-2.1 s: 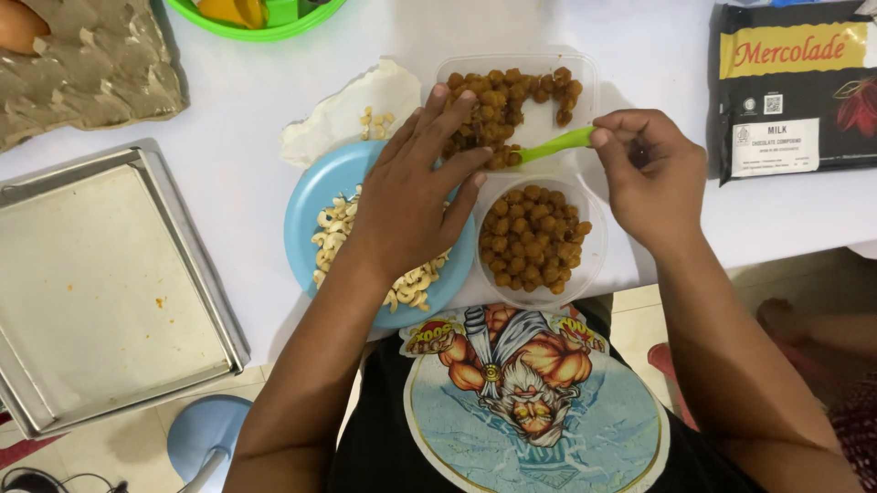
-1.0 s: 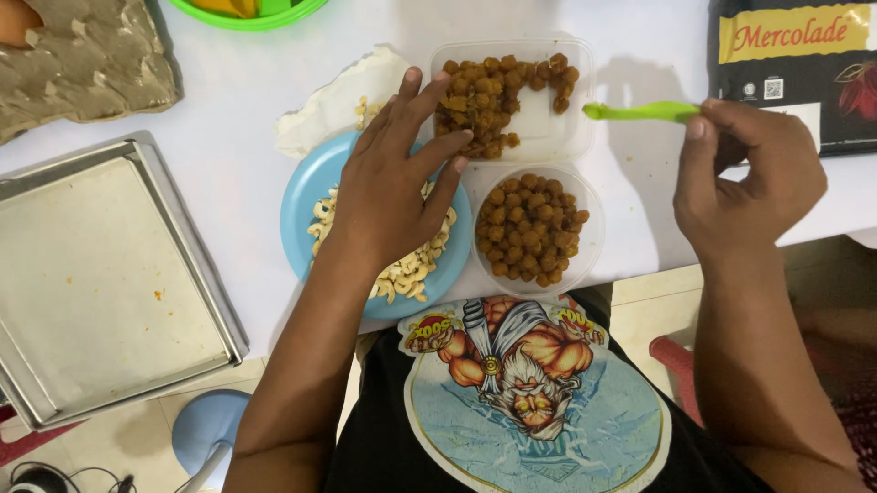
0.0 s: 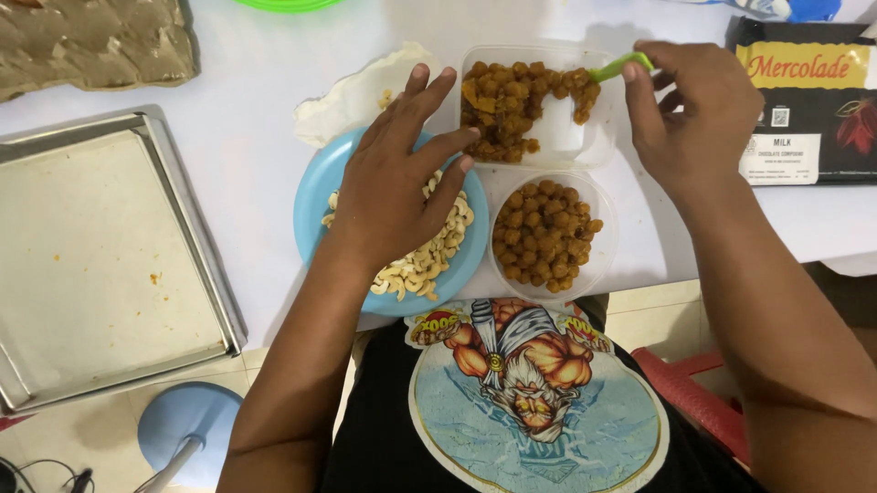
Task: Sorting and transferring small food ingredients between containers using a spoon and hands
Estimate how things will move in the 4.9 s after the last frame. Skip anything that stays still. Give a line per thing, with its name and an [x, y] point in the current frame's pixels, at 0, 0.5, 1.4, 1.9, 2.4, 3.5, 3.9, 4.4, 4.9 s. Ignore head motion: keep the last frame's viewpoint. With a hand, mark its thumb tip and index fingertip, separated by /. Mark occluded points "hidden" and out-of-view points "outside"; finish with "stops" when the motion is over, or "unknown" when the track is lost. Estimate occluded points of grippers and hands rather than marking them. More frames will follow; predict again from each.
green plastic spoon: [617, 66] [601, 91] [597, 124] [618, 158] [621, 140] [579, 131] [576, 128] [616, 130] [624, 215]
small brown food ball: hidden [560, 125] [559, 155] [567, 184] hidden hidden hidden hidden hidden
small brown food ball: hidden hidden hidden hidden hidden [542, 150] [539, 151] [567, 158] hidden
right hand: [631, 58]/[644, 46] [614, 87]/[621, 87] [624, 103]/[626, 103] [651, 152]/[654, 144] [658, 136]/[666, 131] [600, 131]/[604, 122] [599, 126]/[600, 116] [654, 109]/[648, 110] [662, 233]/[667, 221]

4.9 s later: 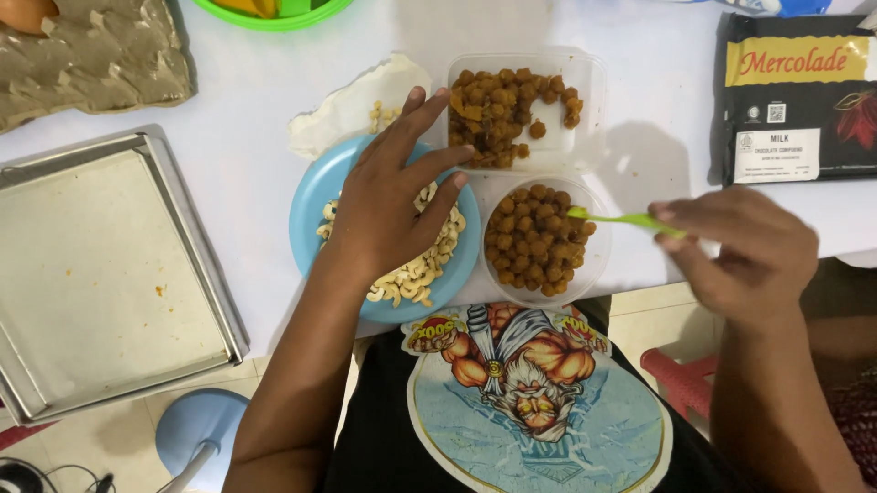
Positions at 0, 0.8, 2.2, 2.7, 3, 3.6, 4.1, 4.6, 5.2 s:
green plastic spoon: [626, 219] [619, 246] [597, 126] [608, 170] [619, 91] [601, 101] [592, 119] [588, 124] [582, 111]
small brown food ball: [537, 130] [537, 130] [551, 157] hidden hidden hidden hidden hidden hidden
small brown food ball: hidden hidden hidden hidden hidden [555, 125] [557, 142] [545, 153] [534, 144]
left hand: [462, 179]/[465, 160] [454, 175]/[457, 155] [468, 191]/[471, 172] [475, 198]/[479, 177] [477, 199]/[482, 181] [471, 199]/[477, 178] [470, 198]/[476, 180] [493, 196]/[499, 176] [513, 173]/[517, 151]
right hand: [665, 237]/[670, 225] [650, 274]/[661, 275] [627, 102]/[628, 101] [641, 167]/[649, 166] [639, 92]/[646, 89] [617, 99]/[627, 92] [613, 111]/[621, 102] [638, 90]/[636, 92] [610, 93]/[619, 85]

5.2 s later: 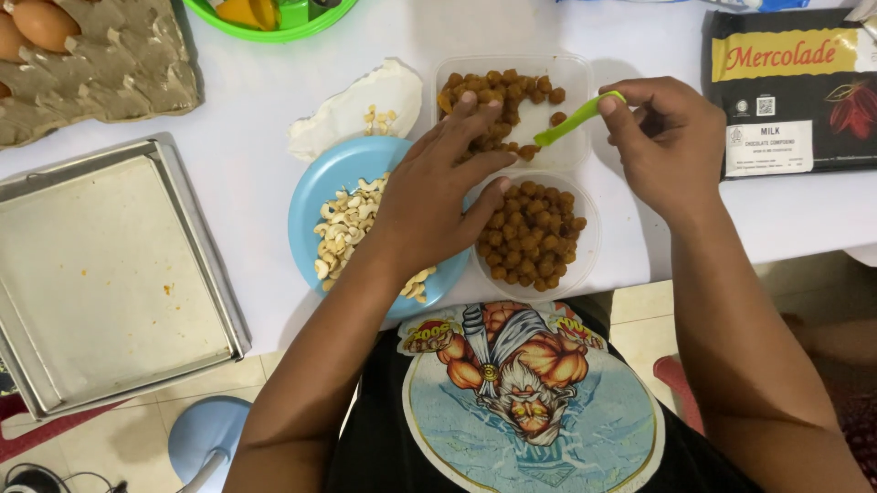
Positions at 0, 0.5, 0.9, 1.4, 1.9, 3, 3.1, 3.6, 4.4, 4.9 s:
green plastic spoon: [574, 119] [565, 126] [573, 133] [578, 131] [572, 141] [591, 139] [595, 160] [601, 189] [585, 145] [591, 152]
small brown food ball: [558, 119] [558, 119] [558, 119] [558, 119] [558, 119] [558, 119] [558, 119] [558, 119] [552, 168] [545, 172]
left hand: [505, 180]/[509, 160] [498, 180]/[502, 162] [502, 180]/[508, 162] [530, 181]/[530, 142] [533, 175]/[537, 158] [548, 176]/[541, 137] [533, 167]/[521, 121] [487, 162]/[470, 121] [468, 179]/[453, 144] [536, 206]/[534, 168]
right hand: [601, 102]/[609, 93] [599, 113]/[598, 104] [600, 122]/[600, 115] [621, 107]/[616, 111] [618, 115]/[611, 120] [648, 130]/[644, 126] [646, 166]/[653, 176] [637, 200]/[646, 189] [612, 136]/[613, 123] [634, 123]/[631, 126]

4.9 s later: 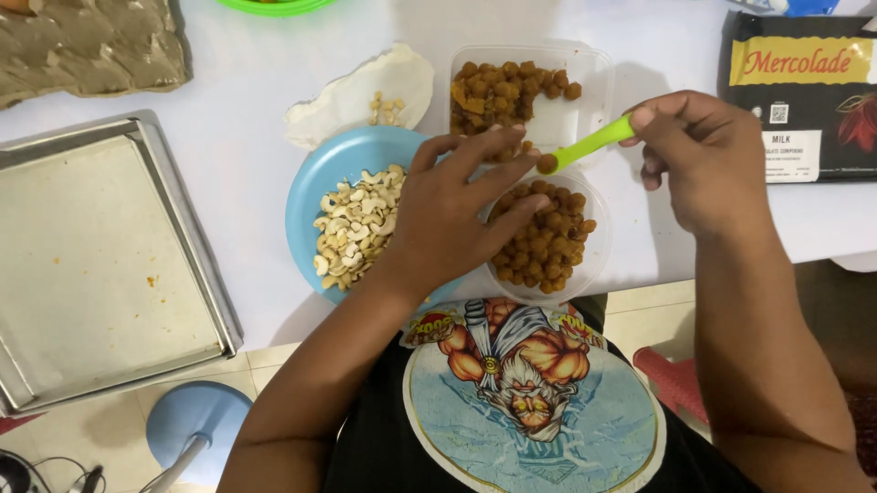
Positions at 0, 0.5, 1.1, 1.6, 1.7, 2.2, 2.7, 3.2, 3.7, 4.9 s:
green plastic spoon: [593, 142] [583, 151] [584, 173] [622, 144] [632, 110] [592, 124] [581, 128] [606, 151] [641, 136] [592, 89]
small brown food ball: [573, 90] [573, 90] [573, 90] [573, 90] [573, 90] [553, 145] [540, 154] [555, 178] hidden hidden
left hand: [540, 196]/[539, 158] [536, 190]/[555, 157] [533, 206]/[532, 189] [520, 252]/[527, 239] [522, 254]/[532, 236] [507, 256]/[516, 242] [486, 216]/[501, 210] [496, 219]/[507, 205] [510, 240]/[514, 225] [504, 231]/[497, 216]
right hand: [639, 114]/[636, 117] [625, 129]/[617, 132] [643, 147]/[635, 149] [670, 135]/[678, 129] [668, 108]/[676, 101] [610, 114]/[619, 112] [608, 111]/[614, 110] [654, 127]/[656, 131] [681, 132]/[695, 126] [653, 78]/[644, 86]

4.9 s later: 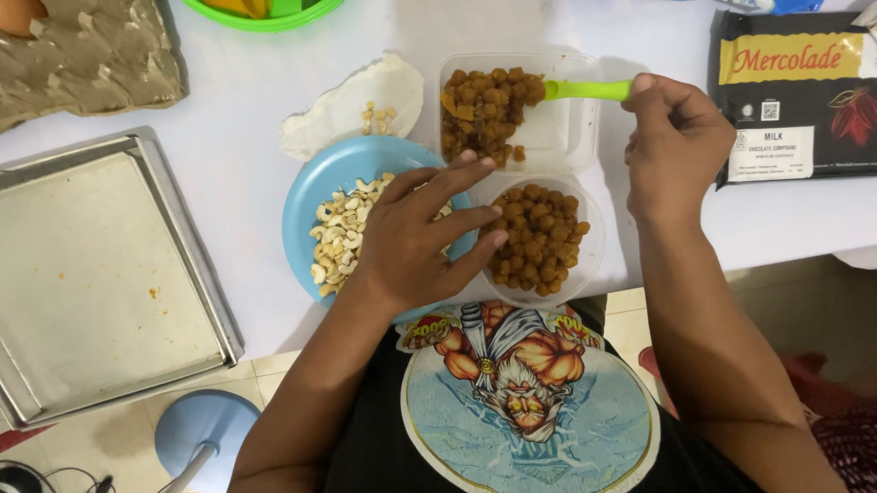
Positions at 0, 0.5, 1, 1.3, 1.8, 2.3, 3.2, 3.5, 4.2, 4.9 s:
green plastic spoon: [586, 89] [598, 97] [570, 104] [571, 108] [571, 114] [568, 114] [628, 142] [618, 178] [566, 99] [561, 124]
small brown food ball: hidden [542, 123] [543, 116] [539, 121] [537, 128] [539, 128] [571, 157] hidden hidden hidden
small brown food ball: hidden [538, 111] [533, 106] [530, 110] [532, 117] [531, 105] [531, 105] [531, 105] [524, 122] [525, 146]
left hand: [500, 230]/[492, 215] [498, 215]/[496, 207] [493, 216]/[491, 208] [489, 215]/[487, 207] [487, 217]/[486, 209] [488, 218]/[486, 212] [489, 214]/[489, 207] [493, 216]/[495, 207] [477, 218]/[478, 211] [478, 219]/[478, 212]
right hand: [647, 77]/[638, 86] [632, 93]/[638, 83] [596, 108]/[595, 101] [601, 105]/[602, 103] [607, 116]/[599, 113] [596, 107]/[598, 103] [682, 130]/[690, 127] [658, 178]/[669, 166] [601, 86]/[605, 78] [595, 105]/[600, 102]

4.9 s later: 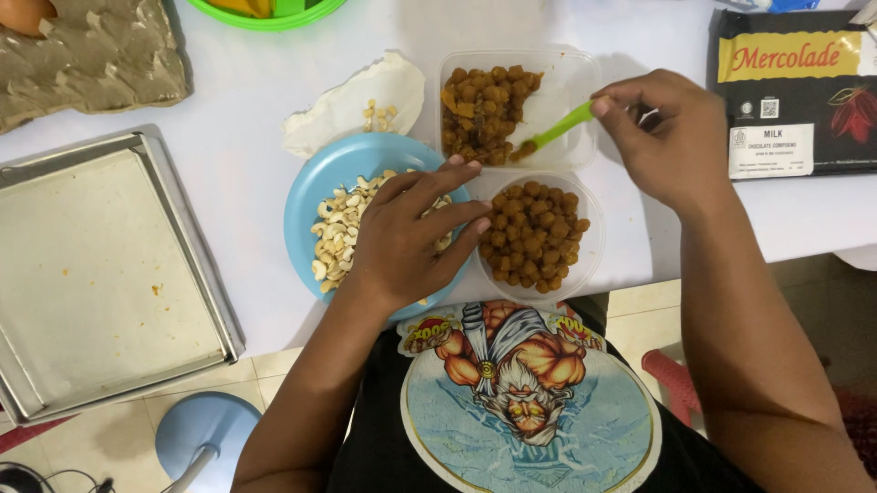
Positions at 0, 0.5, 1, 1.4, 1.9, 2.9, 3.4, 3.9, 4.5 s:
green plastic spoon: [563, 125] [568, 135] [555, 141] [562, 143] [565, 139] [587, 140] [566, 176] [568, 164] [581, 176]
small brown food ball: [528, 147] [529, 158] [519, 155] [523, 158] [535, 152] [552, 156] [533, 201] [528, 177] hidden
left hand: [481, 219]/[481, 212] [491, 197]/[489, 184] [488, 194]/[488, 184] [495, 176]/[503, 155] [512, 181]/[513, 154] [540, 178]/[542, 154] [533, 228]/[540, 196] [545, 208]/[534, 153] [549, 197]/[551, 188]
right hand: [597, 106]/[603, 103] [605, 111]/[604, 115] [588, 124]/[589, 128] [602, 118]/[602, 127] [603, 118]/[606, 121] [637, 113]/[630, 118] [601, 152]/[596, 154] [616, 145]/[610, 156] [627, 158]/[623, 161]

